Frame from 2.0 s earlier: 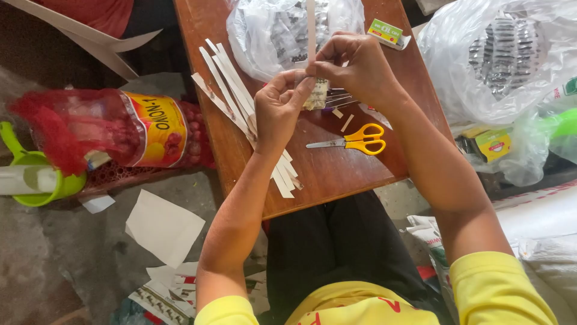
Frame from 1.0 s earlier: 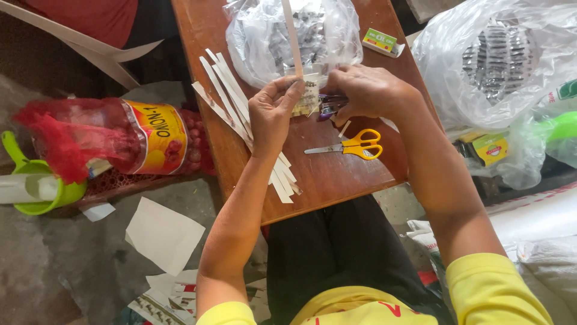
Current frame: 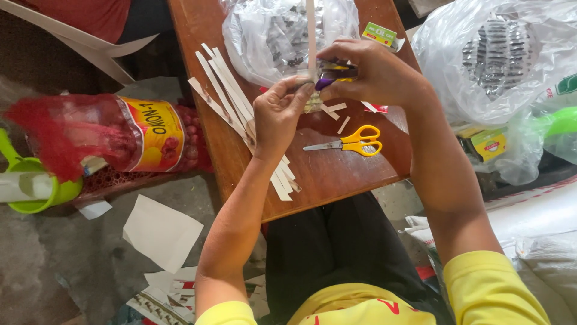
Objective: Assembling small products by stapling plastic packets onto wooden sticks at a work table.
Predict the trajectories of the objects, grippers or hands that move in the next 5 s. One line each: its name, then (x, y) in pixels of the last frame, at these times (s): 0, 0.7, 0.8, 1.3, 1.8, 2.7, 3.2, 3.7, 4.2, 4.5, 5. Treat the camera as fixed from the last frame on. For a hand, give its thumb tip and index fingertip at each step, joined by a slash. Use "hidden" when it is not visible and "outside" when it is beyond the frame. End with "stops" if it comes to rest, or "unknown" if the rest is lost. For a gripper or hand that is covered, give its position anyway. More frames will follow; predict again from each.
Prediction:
long flat stick with stapled packets: (312, 54) (306, 57) (307, 57) (311, 52) (319, 51) (255, 45) (232, 31) (242, 23) (256, 22) (294, 14) (312, 14)
purple stapler: (335, 74) (337, 51) (336, 51) (336, 69) (327, 76) (335, 88) (335, 106) stops
left hand: (312, 88)/(310, 78) (308, 86)/(309, 80) (308, 86)/(309, 80) (310, 88)/(311, 82) (310, 90)/(307, 75) (262, 65)/(264, 64) (248, 62)/(246, 58) (261, 64)/(260, 61) (272, 69)/(271, 67) (303, 84)/(300, 79) (310, 89)/(309, 84)
right hand: (323, 98)/(317, 63) (330, 76)/(328, 43) (327, 78)/(328, 45) (325, 95)/(318, 62) (314, 98)/(323, 76) (333, 109)/(332, 78) (289, 69)/(291, 26) (289, 86)/(295, 78) (312, 47)/(308, 42) (333, 39)/(329, 20) (322, 50)/(318, 34)

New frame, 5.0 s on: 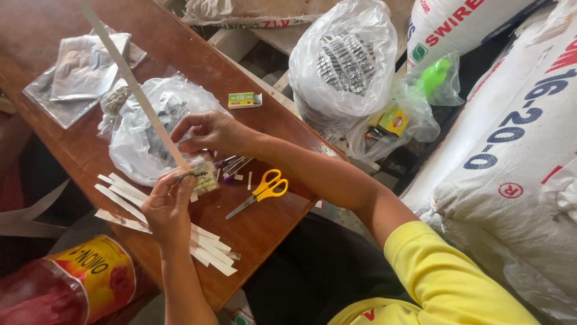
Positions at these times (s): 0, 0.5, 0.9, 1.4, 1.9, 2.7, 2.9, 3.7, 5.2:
long flat stick with stapled packets: (158, 126) (135, 138) (133, 139) (133, 139) (133, 134) (134, 135) (127, 129) (142, 131) (148, 128)
left hand: (190, 178)/(188, 175) (172, 179)/(171, 176) (171, 177)/(168, 174) (166, 180)/(164, 177) (168, 181)/(168, 179) (169, 183)/(168, 179) (170, 183)/(168, 180) (178, 184)/(172, 178) (181, 180)/(178, 176)
right hand: (179, 148)/(170, 138) (176, 156)/(170, 151) (178, 158)/(174, 158) (182, 162)/(180, 163) (188, 162)/(176, 163) (189, 164)/(172, 165) (182, 162)/(169, 166) (183, 163)/(180, 162) (187, 162)/(182, 160)

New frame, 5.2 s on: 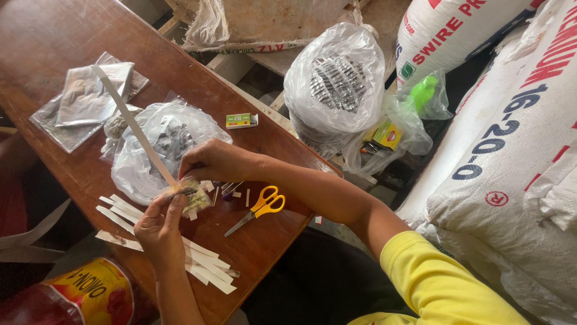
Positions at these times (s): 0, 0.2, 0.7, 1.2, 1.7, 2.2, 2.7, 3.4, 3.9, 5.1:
long flat stick with stapled packets: (149, 149) (148, 150) (148, 165) (153, 179) (164, 174) (171, 169) (162, 177) (157, 178) (150, 180) (128, 162)
purple stapler: (230, 188) (230, 188) (230, 188) (230, 188) (230, 188) (230, 188) (230, 188) (230, 188) (230, 188) (200, 138)
small clear packet with dark contents: hidden hidden (183, 187) (179, 167) (183, 184) (184, 185) (183, 194) (180, 193) (173, 188) (169, 187)
left hand: (180, 197)/(177, 193) (179, 196)/(177, 191) (175, 197)/(172, 194) (167, 198)/(167, 193) (185, 197)/(185, 193) (174, 205)/(185, 191) (174, 200)/(176, 194) (171, 198)/(174, 192) (162, 198)/(162, 194) (160, 192)/(158, 191)
right hand: (185, 180)/(181, 178) (185, 179)/(180, 179) (181, 183)/(173, 183) (173, 157)/(179, 158) (174, 179)/(177, 176) (176, 178)/(182, 177) (169, 189)/(175, 186) (174, 180)/(178, 180) (199, 171)/(203, 171) (203, 154)/(186, 126)

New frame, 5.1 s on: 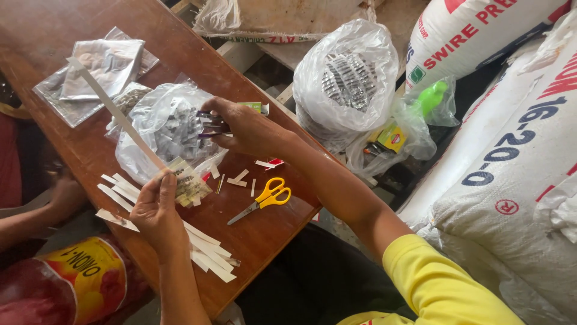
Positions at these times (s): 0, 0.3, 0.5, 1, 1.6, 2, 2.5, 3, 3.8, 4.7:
long flat stick with stapled packets: (140, 142) (138, 137) (140, 139) (175, 149) (180, 150) (184, 149) (189, 146) (174, 153) (71, 193) (85, 174)
purple stapler: (215, 124) (212, 124) (212, 125) (193, 143) (203, 166) (198, 173) (197, 172) (202, 165) (234, 178) (234, 178)
small clear packet with dark contents: (179, 171) (181, 170) (181, 169) (198, 170) (198, 174) (191, 179) (190, 180) (185, 178) (99, 192) (124, 183)
left hand: (170, 175)/(168, 174) (171, 174)/(170, 173) (173, 174)/(169, 172) (190, 179)/(190, 171) (195, 181)/(190, 172) (197, 184)/(189, 174) (194, 183)/(188, 174) (185, 184)/(183, 176) (93, 204)/(99, 199) (115, 192)/(122, 187)
right hand: (216, 140)/(201, 110) (212, 139)/(197, 107) (204, 144)/(194, 110) (205, 156)/(188, 136) (211, 187)/(191, 164) (202, 194)/(197, 174) (195, 188)/(187, 175) (204, 185)/(189, 164) (191, 148)/(185, 143) (188, 138)/(176, 125)

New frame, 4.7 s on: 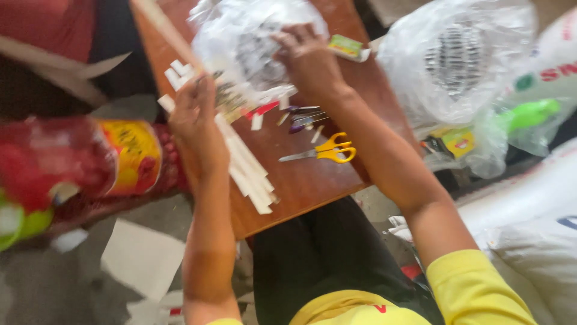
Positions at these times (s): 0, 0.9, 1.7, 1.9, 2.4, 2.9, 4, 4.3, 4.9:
long flat stick with stapled packets: (183, 50) (223, 35) (223, 52) (228, 53) (247, 57) (259, 59) (282, 29) (284, 35) (268, 25)
small clear packet with dark contents: (215, 76) (255, 80) (247, 80) (252, 82) hidden hidden hidden hidden hidden
small clear packet with dark contents: hidden hidden (285, 45) (279, 51) (271, 86) (275, 92) (297, 101) (297, 102) (291, 96)
left hand: (206, 81)/(210, 79) (245, 83)/(242, 80) (238, 82)/(236, 82) (244, 87)/(243, 87) (255, 93)/(257, 88) (265, 97)/(266, 92) (286, 107)/(282, 99) (285, 107)/(282, 98) (281, 100)/(276, 94)
right hand: (278, 55)/(273, 35) (283, 60)/(269, 37) (298, 43)/(297, 38) (293, 48)/(294, 44) (282, 68)/(284, 60) (283, 67)/(273, 65) (290, 76)/(291, 78) (292, 79)/(295, 83) (291, 74)/(289, 56)

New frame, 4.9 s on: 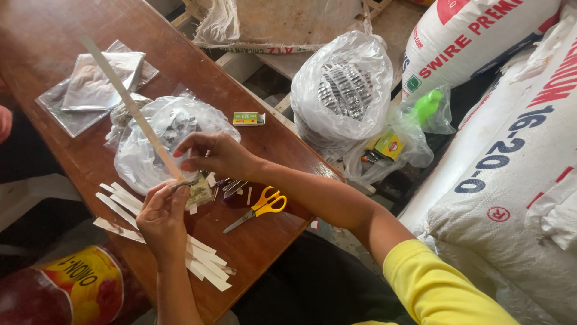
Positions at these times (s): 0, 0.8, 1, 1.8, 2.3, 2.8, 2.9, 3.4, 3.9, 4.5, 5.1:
long flat stick with stapled packets: (151, 137) (153, 136) (155, 132) (151, 153) (112, 182) (118, 189) (118, 189) (160, 173) (150, 173) (179, 160) (182, 156)
small clear packet with dark contents: (194, 181) (195, 182) (195, 182) (191, 185) (156, 192) (149, 197) (150, 197) (180, 189) (189, 164) (188, 180) (192, 169)
left hand: (187, 188)/(182, 184) (187, 189)/(184, 186) (189, 190)/(186, 186) (182, 190)/(181, 187) (140, 203)/(140, 199) (134, 205)/(134, 200) (134, 205)/(135, 200) (171, 196)/(171, 191) (162, 191)/(166, 186) (195, 192)/(189, 182) (199, 190)/(192, 180)
right hand: (184, 167)/(178, 154) (185, 173)/(178, 166) (183, 171)/(179, 166) (184, 180)/(175, 171) (173, 182)/(166, 170) (168, 194)/(163, 185) (167, 192)/(168, 187) (182, 181)/(178, 183) (183, 152)/(184, 151) (181, 171)/(184, 167) (191, 159)/(191, 157)

